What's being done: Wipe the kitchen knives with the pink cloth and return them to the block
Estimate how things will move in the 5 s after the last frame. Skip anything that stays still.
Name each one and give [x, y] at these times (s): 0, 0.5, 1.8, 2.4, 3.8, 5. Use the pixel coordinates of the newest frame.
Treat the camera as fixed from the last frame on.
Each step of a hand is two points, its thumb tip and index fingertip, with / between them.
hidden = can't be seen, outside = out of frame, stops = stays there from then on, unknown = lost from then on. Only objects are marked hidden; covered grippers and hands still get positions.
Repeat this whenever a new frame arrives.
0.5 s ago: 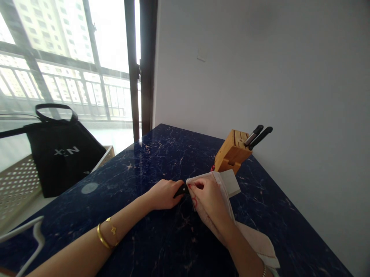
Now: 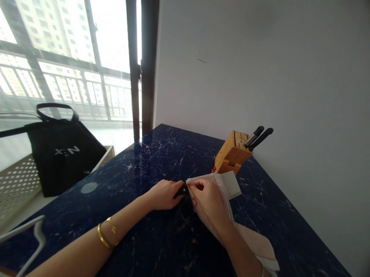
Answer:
right hand: [192, 185]/[189, 190] [191, 186]/[190, 189] [193, 186]/[193, 189] [196, 191]/[195, 192] [196, 189]/[193, 189] [231, 179]/[229, 179]

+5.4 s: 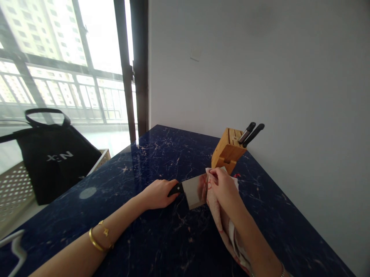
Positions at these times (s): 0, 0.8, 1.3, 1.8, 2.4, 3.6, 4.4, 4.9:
cleaver with black handle: [195, 189] [195, 189] [195, 187] [194, 185] [191, 184] [197, 180] [198, 181] [199, 181]
pink cloth: [224, 220] [222, 204] [222, 196] [221, 191] [233, 204] [230, 206] [232, 209] [233, 210]
right hand: [214, 177]/[209, 175] [227, 232]/[225, 225] [239, 215]/[227, 206] [230, 207]/[223, 202] [199, 181]/[196, 170] [190, 185]/[185, 172] [190, 187]/[185, 176] [190, 190]/[185, 184]

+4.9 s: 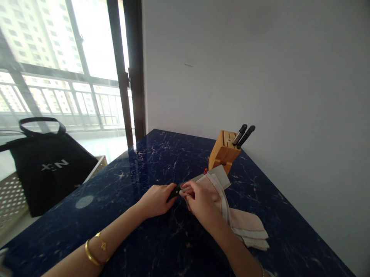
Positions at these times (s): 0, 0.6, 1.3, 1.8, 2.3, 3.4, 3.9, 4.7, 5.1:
cleaver with black handle: [196, 185] [196, 184] [194, 183] [189, 180] [186, 175] [182, 168] [185, 170] [184, 172] [187, 176]
pink cloth: [229, 212] [228, 212] [229, 213] [237, 218] [229, 218] [225, 215] [220, 208] [217, 200] [217, 208]
left hand: [176, 197]/[174, 193] [176, 197]/[176, 191] [176, 195]/[173, 193] [170, 189]/[169, 186] [168, 185]/[165, 183] [164, 179]/[160, 184] [171, 186]/[166, 184] [173, 190]/[166, 185] [171, 193]/[166, 186]
right hand: [187, 194]/[181, 188] [187, 188]/[181, 181] [190, 200]/[185, 199] [204, 185]/[201, 187] [214, 179]/[210, 179] [216, 178]/[212, 178] [219, 171]/[220, 169] [194, 168]/[193, 161] [202, 179]/[200, 172]

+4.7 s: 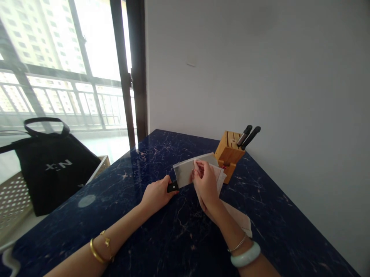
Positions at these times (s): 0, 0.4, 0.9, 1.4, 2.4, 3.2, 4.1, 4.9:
cleaver with black handle: [187, 173] [190, 178] [191, 180] [191, 181] [192, 182] [194, 186] stops
pink cloth: [221, 202] [222, 210] [218, 212] [222, 212] [218, 216] [226, 222] [230, 216] [233, 219]
left hand: [177, 191]/[170, 186] [174, 194]/[169, 187] [178, 197]/[177, 188] [178, 195]/[176, 190] [177, 195]/[177, 188] [180, 199]/[180, 191] [182, 198]/[178, 196] [183, 198]/[180, 192]
right hand: [198, 170]/[197, 162] [206, 180]/[204, 173] [209, 182]/[207, 179] [203, 183]/[199, 180] [214, 184]/[211, 182] [206, 180]/[206, 181] [190, 187]/[183, 183] [201, 184]/[201, 176]

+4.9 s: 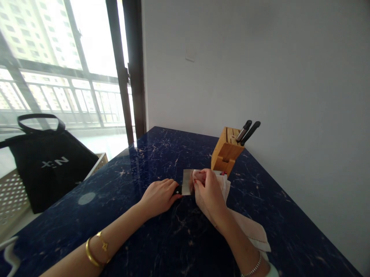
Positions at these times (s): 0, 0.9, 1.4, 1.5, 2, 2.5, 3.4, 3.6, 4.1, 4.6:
right hand: [200, 181]/[199, 173] [196, 177]/[192, 170] [190, 180]/[186, 175] [187, 180]/[182, 177] [192, 179]/[187, 174] [198, 179]/[194, 174] [199, 182]/[195, 179] [197, 182]/[192, 177] [200, 182]/[196, 175] [198, 180]/[194, 171]

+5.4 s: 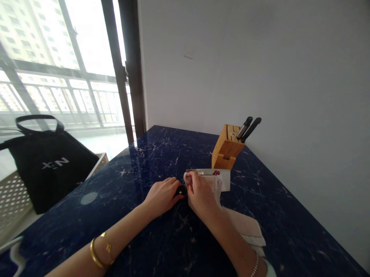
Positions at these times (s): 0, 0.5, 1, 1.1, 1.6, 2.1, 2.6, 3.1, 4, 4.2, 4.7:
right hand: [191, 183]/[186, 177] [199, 177]/[195, 168] [203, 175]/[200, 167] [201, 176]/[198, 168] [201, 178]/[196, 171] [198, 178]/[192, 170] [214, 176]/[208, 173] [214, 177]/[208, 173] [209, 175]/[203, 168] [220, 175]/[217, 170] [212, 180]/[205, 176]

